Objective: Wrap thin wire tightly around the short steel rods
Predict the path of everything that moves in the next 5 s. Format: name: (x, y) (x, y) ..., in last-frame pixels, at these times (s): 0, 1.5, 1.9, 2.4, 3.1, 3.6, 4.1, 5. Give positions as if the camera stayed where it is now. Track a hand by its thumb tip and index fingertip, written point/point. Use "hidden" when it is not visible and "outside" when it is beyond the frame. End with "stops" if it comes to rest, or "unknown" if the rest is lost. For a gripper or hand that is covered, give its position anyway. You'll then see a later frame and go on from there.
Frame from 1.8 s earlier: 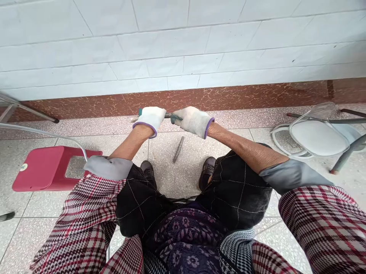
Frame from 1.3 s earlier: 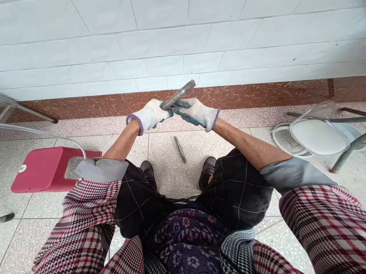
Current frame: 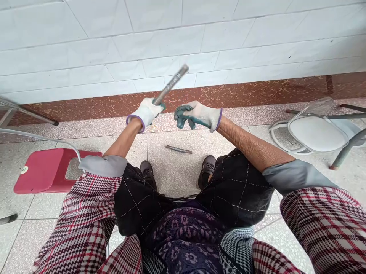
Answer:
long steel rod wound with wire: (168, 88) (121, 54) (144, 57) (144, 61) (132, 56) (142, 58) (200, 75) (164, 66)
thin silver wire: hidden (166, 101) (172, 110) (177, 107) (175, 100) (178, 106) (183, 114) (185, 102)
left hand: (164, 108)/(163, 109) (144, 82)/(145, 88) (163, 101)/(164, 97) (164, 106)/(161, 101) (163, 99)/(163, 95) (169, 103)/(161, 99) (176, 119)/(177, 119) (179, 107)/(179, 105)
right hand: (176, 119)/(175, 121) (182, 114)/(182, 120) (180, 110)/(180, 120) (187, 105)/(186, 104) (175, 111)/(173, 104) (174, 109)/(179, 116) (181, 119)/(187, 121) (185, 108)/(185, 99)

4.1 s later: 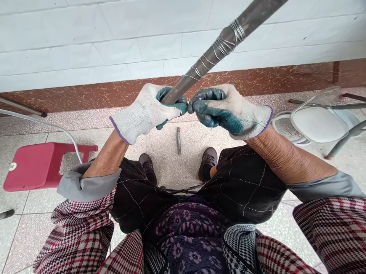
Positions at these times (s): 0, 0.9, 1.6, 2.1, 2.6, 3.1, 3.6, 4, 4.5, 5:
long steel rod wound with wire: (214, 53) (168, 40) (155, 37) (156, 38) (170, 37) (162, 35) (187, 39) (173, 37) (207, 41) (133, 51)
thin silver wire: (189, 104) (193, 89) (195, 88) (195, 89) (198, 91) (194, 89) (193, 95) (198, 92) (186, 99) (185, 93)
left hand: (180, 110)/(182, 111) (186, 95)/(186, 93) (193, 93)/(186, 95) (197, 95)/(186, 94) (194, 96)/(187, 95) (189, 97)/(184, 96) (182, 99)/(182, 98) (190, 104)/(186, 103) (174, 93)/(169, 92) (154, 87)/(157, 85)
right hand: (188, 110)/(195, 113) (194, 98)/(193, 85) (192, 101)/(189, 80) (191, 106)/(188, 88) (199, 90)/(200, 89) (208, 74)/(207, 72) (195, 94)/(200, 102) (196, 91)/(203, 98) (197, 97)/(200, 108) (210, 99)/(210, 105)

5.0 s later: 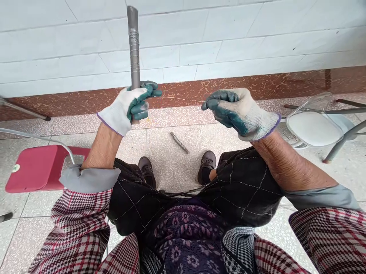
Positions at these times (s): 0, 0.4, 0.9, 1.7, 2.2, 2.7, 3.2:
long steel rod wound with wire: (135, 62) (150, 85) (191, 123) (177, 113) (167, 106) (176, 117) (166, 93)
left hand: (153, 94)/(156, 91) (150, 107)/(150, 103) (172, 132)/(173, 131) unknown
right hand: (203, 104)/(204, 109) (200, 123)/(197, 126) (198, 110)/(196, 113) (185, 119)/(183, 120) (191, 122)/(183, 120) (192, 126)/(190, 122) (187, 110)/(189, 111)

